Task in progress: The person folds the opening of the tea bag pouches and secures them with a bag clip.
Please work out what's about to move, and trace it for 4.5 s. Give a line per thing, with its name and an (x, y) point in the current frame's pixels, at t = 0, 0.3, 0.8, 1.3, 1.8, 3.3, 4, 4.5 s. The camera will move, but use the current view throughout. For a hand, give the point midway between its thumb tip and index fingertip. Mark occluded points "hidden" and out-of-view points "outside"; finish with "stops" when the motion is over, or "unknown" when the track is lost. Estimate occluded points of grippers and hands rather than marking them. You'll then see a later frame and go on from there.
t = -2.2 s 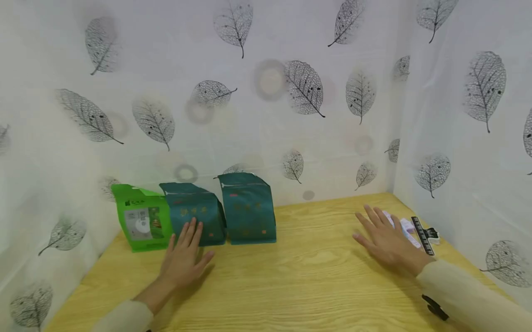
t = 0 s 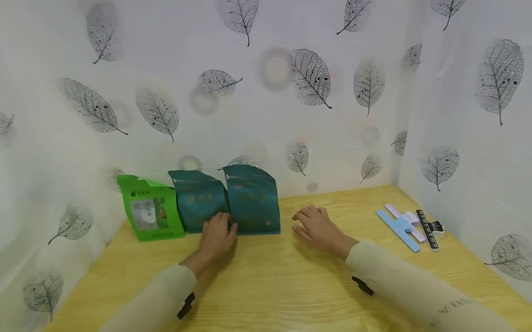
dark teal tea pouch: (253, 200) (253, 200) (264, 205) (269, 207) (275, 209) (289, 220) stops
left hand: (232, 223) (235, 225) (243, 231) (247, 233) (254, 235) (268, 248) (263, 207) (275, 173)
right hand: (292, 224) (285, 224) (290, 227) (295, 230) (303, 236) (319, 248) (326, 229) (319, 193)

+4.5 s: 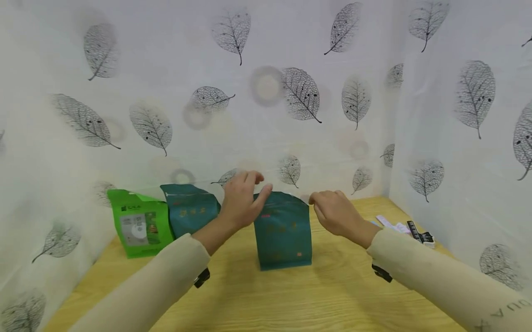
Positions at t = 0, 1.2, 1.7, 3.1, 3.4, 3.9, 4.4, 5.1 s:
left hand: (267, 184) (275, 203) (277, 202) (281, 209) (284, 209) (283, 209) (282, 207) (279, 208)
right hand: (311, 204) (295, 212) (296, 212) (296, 216) (294, 216) (293, 218) stops

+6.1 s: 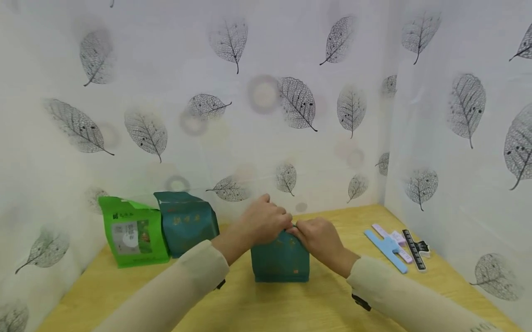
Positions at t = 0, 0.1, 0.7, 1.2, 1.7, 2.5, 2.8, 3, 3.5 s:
left hand: (286, 226) (287, 226) (282, 226) (283, 224) (288, 230) (288, 229) (283, 230) (280, 230) (275, 220)

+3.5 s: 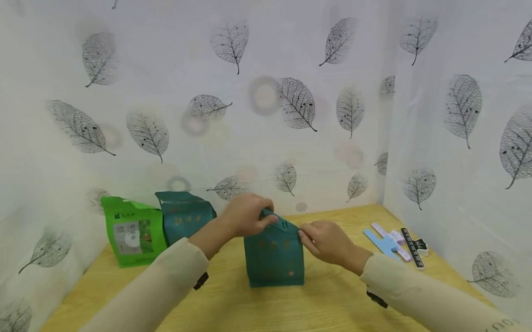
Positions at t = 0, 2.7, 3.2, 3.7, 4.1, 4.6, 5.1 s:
black piano-key bag clip: (414, 247) hidden (398, 228) (357, 216) (335, 220) (328, 222) (315, 218)

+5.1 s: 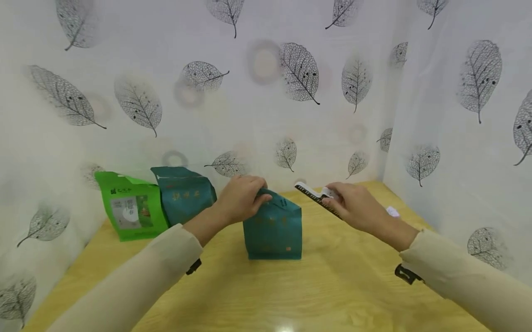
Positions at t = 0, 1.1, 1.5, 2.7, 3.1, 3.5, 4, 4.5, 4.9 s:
black piano-key bag clip: (317, 197) (302, 206) (299, 207) (286, 201) stops
right hand: (324, 198) (307, 203) (304, 204) (287, 199) (290, 198) (289, 195) (301, 215) (298, 215) (301, 222)

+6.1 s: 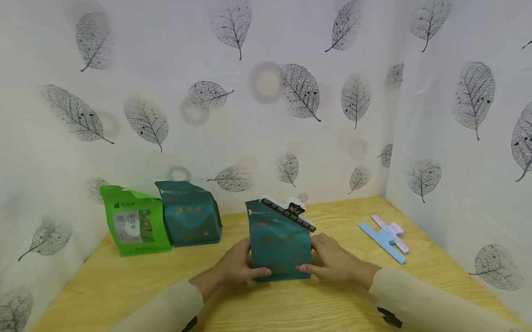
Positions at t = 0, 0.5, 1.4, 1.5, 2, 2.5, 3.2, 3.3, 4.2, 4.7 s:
dark teal tea pouch: (280, 243) (280, 243) (281, 242) (281, 241) (282, 239) (284, 236) (289, 227) (291, 225) (297, 215) (299, 210)
black piano-key bag clip: (289, 213) (290, 212) (291, 211) (291, 211) (291, 210) (293, 207) (300, 201) (300, 200) (307, 190) (310, 187)
left hand: (270, 253) (270, 254) (270, 253) (270, 253) (269, 252) (266, 252) (258, 245) (256, 243) (229, 232) (215, 231)
right hand: (299, 257) (300, 256) (299, 253) (300, 252) (300, 250) (302, 247) (306, 239) (307, 237) (313, 228) (318, 225)

